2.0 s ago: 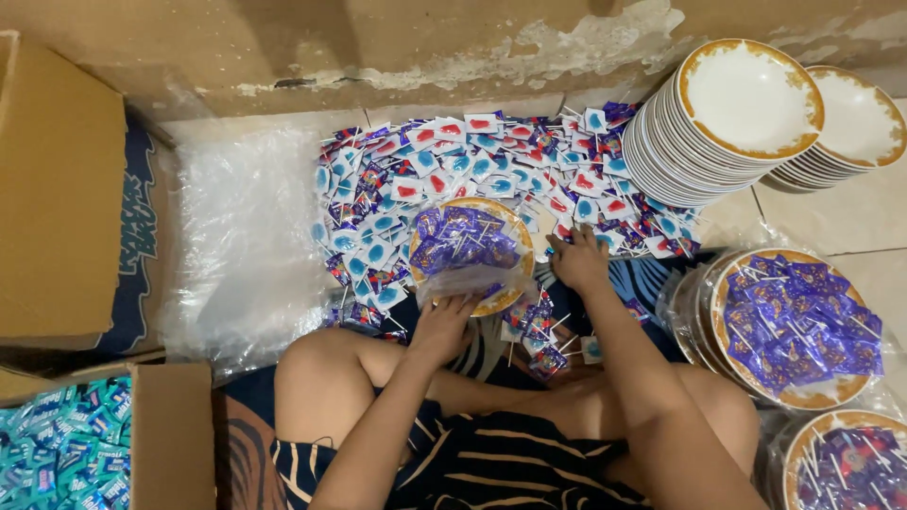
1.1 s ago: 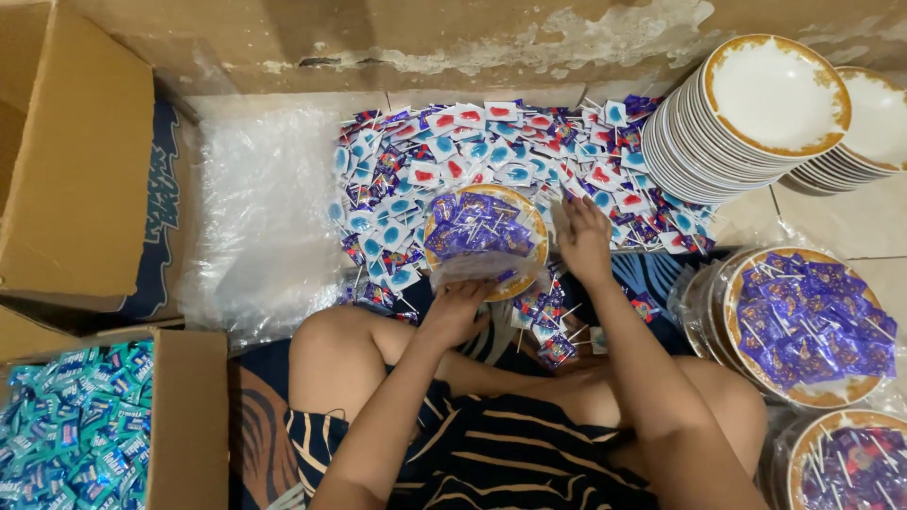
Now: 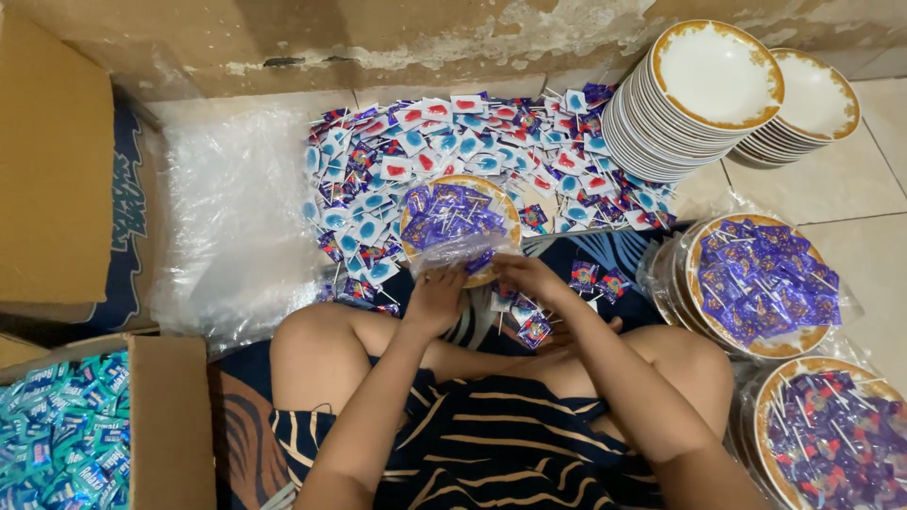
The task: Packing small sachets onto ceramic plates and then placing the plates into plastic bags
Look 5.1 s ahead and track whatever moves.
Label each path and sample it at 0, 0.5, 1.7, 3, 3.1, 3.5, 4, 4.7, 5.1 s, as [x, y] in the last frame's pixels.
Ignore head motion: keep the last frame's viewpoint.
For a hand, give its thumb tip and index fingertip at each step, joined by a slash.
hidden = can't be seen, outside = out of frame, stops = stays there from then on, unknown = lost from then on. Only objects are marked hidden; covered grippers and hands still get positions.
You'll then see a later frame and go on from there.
left hand: [466, 296]/[465, 271] [462, 302]/[464, 270] [466, 287]/[468, 261] [446, 294]/[443, 277] [422, 280]/[419, 263] [414, 278]/[415, 274] [437, 284]/[433, 274] [427, 271]/[427, 265] [420, 278]/[413, 282]
right hand: [498, 275]/[493, 261] [513, 251]/[506, 239] [539, 205]/[535, 182] [487, 311]/[468, 273] [485, 302]/[471, 271] [514, 267]/[515, 247] [513, 275]/[515, 260] [515, 261]/[514, 258] [529, 265]/[533, 260]

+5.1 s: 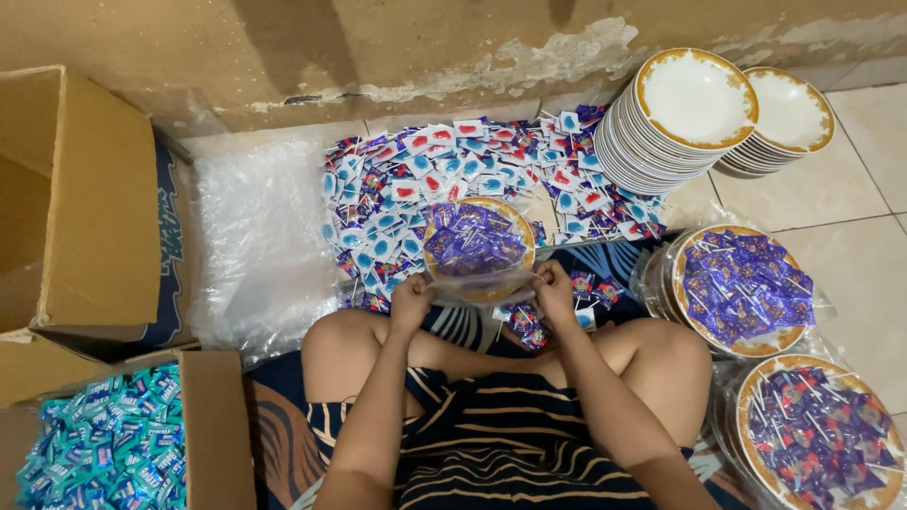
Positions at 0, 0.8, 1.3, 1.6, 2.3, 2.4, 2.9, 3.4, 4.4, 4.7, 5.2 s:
gold-rimmed plate filled with purple sachets: [479, 249] [479, 249] [479, 249] [479, 249] [486, 244] [484, 246] [420, 227] [408, 228] [398, 225] [392, 226] [381, 231]
clear plastic bag: [480, 266] [479, 267] [480, 266] [485, 262] [496, 264] [494, 266] [454, 249] [448, 249] [439, 241] [436, 239] [424, 239]
left hand: [432, 291]/[426, 294] [424, 292]/[421, 290] [426, 290]/[422, 287] [428, 270]/[432, 268] [457, 256]/[456, 255] [453, 257]/[442, 260] [403, 260]/[393, 254] [402, 264]/[386, 256] [402, 270]/[381, 265] [400, 270]/[374, 267] [395, 266]/[364, 267]
right hand: [531, 277]/[534, 272] [534, 274]/[540, 268] [534, 276]/[537, 277] [558, 265]/[553, 258] [548, 262]/[553, 256] [546, 263]/[552, 257] [553, 254]/[562, 251] [569, 245]/[575, 247] [477, 295]/[485, 281] [491, 288]/[498, 274] [535, 286]/[534, 280]

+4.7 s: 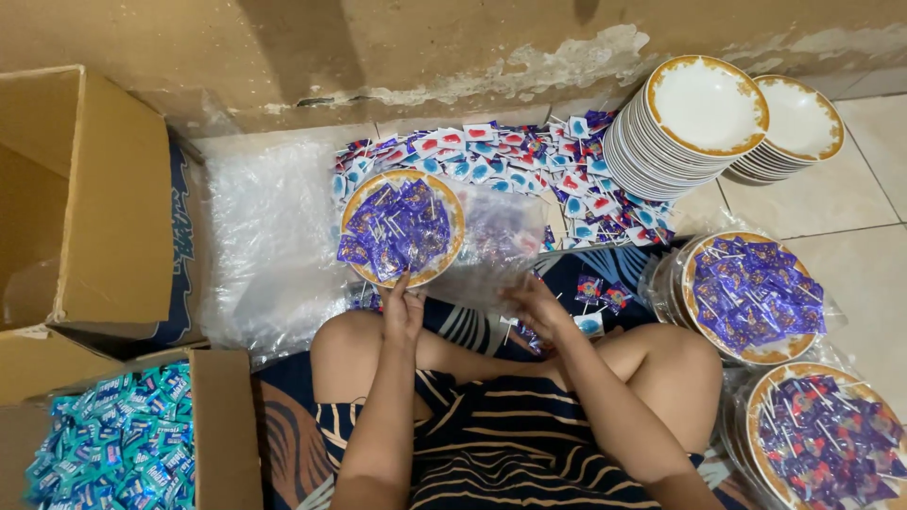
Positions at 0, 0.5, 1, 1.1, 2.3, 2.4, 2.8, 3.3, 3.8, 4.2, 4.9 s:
gold-rimmed plate filled with purple sachets: [402, 228] [392, 232] [407, 228] [409, 230] [522, 222] [523, 217] [513, 232] [524, 229] [578, 219] [718, 222] [769, 283]
clear plastic bag: [444, 242] [431, 242] [446, 246] [448, 248] [507, 222] [509, 218] [505, 230] [520, 227] [578, 216] [719, 221] [769, 279]
left hand: [407, 272]/[381, 269] [402, 269]/[371, 268] [405, 268]/[380, 262] [405, 266]/[380, 260] [445, 281]/[441, 268] [430, 264]/[431, 254] [413, 225]/[420, 223] [443, 229]/[450, 230] [499, 173]/[532, 191] [642, 177]/[653, 183] [692, 251]/[698, 229]
right hand: [498, 292]/[506, 278] [542, 290]/[542, 284] [553, 257]/[565, 250] [567, 247]/[579, 236] [588, 215]/[573, 215] [591, 214]/[574, 212] [583, 212]/[570, 213] [597, 217]/[585, 212] [670, 219]/[659, 216] [812, 255]/[811, 250] [840, 327]/[872, 316]

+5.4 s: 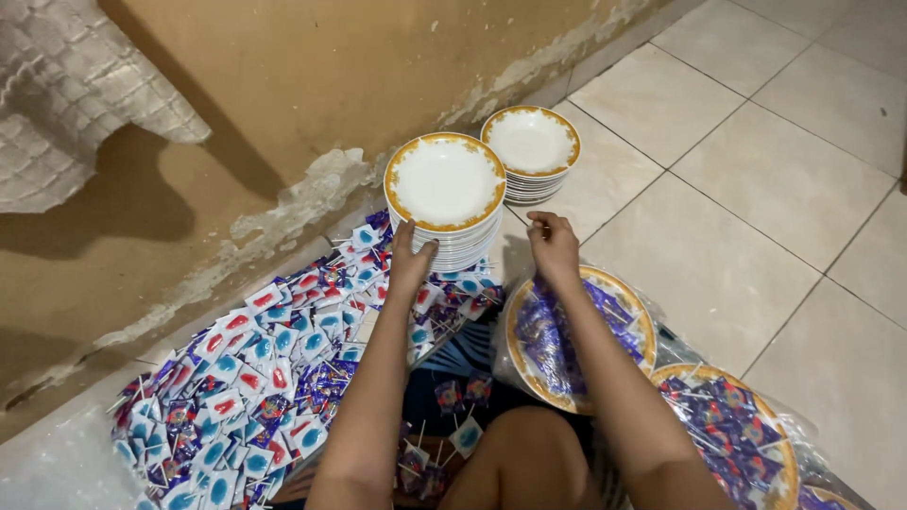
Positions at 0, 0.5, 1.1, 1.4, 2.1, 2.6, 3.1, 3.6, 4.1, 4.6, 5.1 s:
empty white gold-rimmed plate: [444, 181] [443, 182] [410, 183] [338, 328] [322, 478] [308, 486] [313, 485] [313, 485] [313, 485] [317, 483] [374, 508]
clear plastic bag: hidden hidden hidden hidden outside outside [265, 489] [314, 487] [269, 409] [271, 406] [288, 386]
left hand: [435, 243]/[412, 222] [427, 234]/[397, 220] [361, 261]/[363, 242] [283, 364]/[283, 357] outside/[263, 509] outside outside [264, 501]/[260, 487] [278, 492]/[273, 471] [256, 471]/[253, 474] [269, 430]/[281, 428]
right hand: [533, 229]/[531, 216] [480, 215]/[502, 197] [455, 202]/[475, 179] [376, 344]/[388, 309] [357, 509]/[372, 453] [358, 509]/[375, 462] [332, 468]/[361, 433] [381, 442]/[375, 413] [340, 426]/[332, 411] [359, 450]/[370, 438] [391, 426]/[389, 421]

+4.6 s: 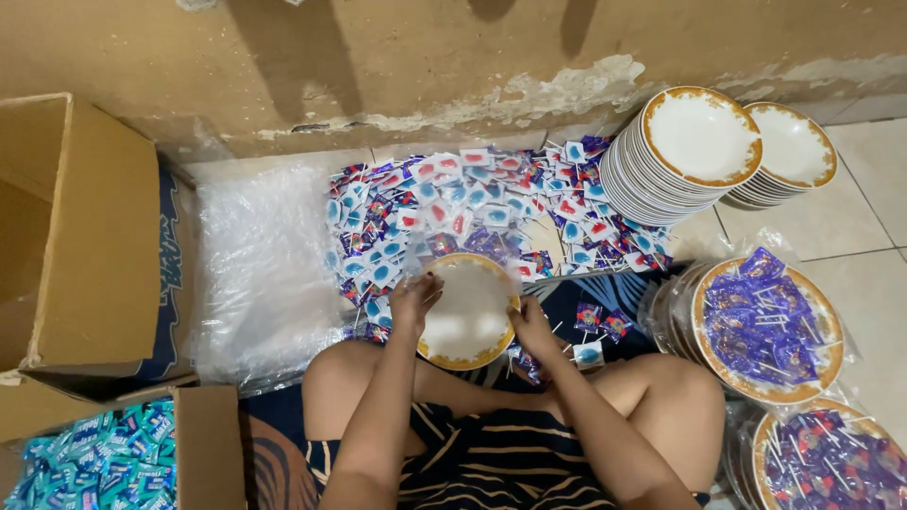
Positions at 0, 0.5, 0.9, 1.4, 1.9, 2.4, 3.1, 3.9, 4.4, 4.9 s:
empty white gold-rimmed plate: [465, 312] [519, 350] [518, 349] [513, 360] [515, 377] [518, 376] [519, 341] [520, 294] [493, 291] [498, 285]
clear plastic bag: [465, 234] [496, 223] [498, 226] [495, 233] [494, 237] [502, 236] [488, 238] [493, 237] [486, 249] [494, 258]
left hand: [428, 275]/[423, 277] [455, 251]/[453, 257] [462, 261]/[461, 278] [462, 291]/[454, 276] [452, 264]/[446, 282] [463, 263]/[463, 276] [450, 282]/[459, 290] [482, 315]/[488, 302] [454, 321]/[445, 312] [461, 315]/[451, 314]
right hand: [505, 308]/[512, 306] [556, 300]/[549, 298] [549, 305]/[554, 286] [538, 308]/[535, 292] [537, 315]/[532, 300] [537, 313]/[537, 292] [555, 298]/[553, 282] [558, 302]/[554, 304] [519, 317]/[525, 313] [515, 314]/[518, 306]

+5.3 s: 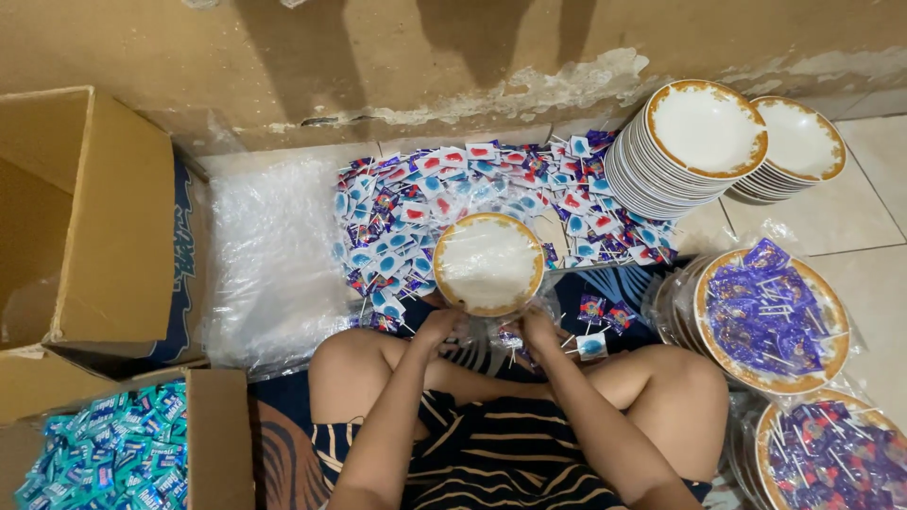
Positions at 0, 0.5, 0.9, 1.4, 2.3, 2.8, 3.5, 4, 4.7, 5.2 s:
clear plastic bag: [489, 266] [505, 282] [507, 287] [495, 278] [490, 278] [494, 282] [497, 282] [495, 281] [499, 281] [503, 282]
left hand: [468, 304]/[462, 313] [478, 315]/[462, 309] [469, 312]/[463, 307] [488, 355]/[473, 303] [453, 324]/[463, 320] [445, 285]/[452, 291] [449, 277]/[460, 286] [441, 301]/[443, 284] [443, 309]/[446, 304] [461, 318]/[468, 301]
right hand: [518, 302]/[511, 305] [513, 295]/[505, 288] [523, 293]/[511, 297] [492, 305]/[499, 291] [549, 304]/[545, 290] [527, 298]/[535, 309] [535, 304]/[542, 296] [557, 304]/[563, 292] [556, 294]/[554, 284] [558, 296]/[558, 298]

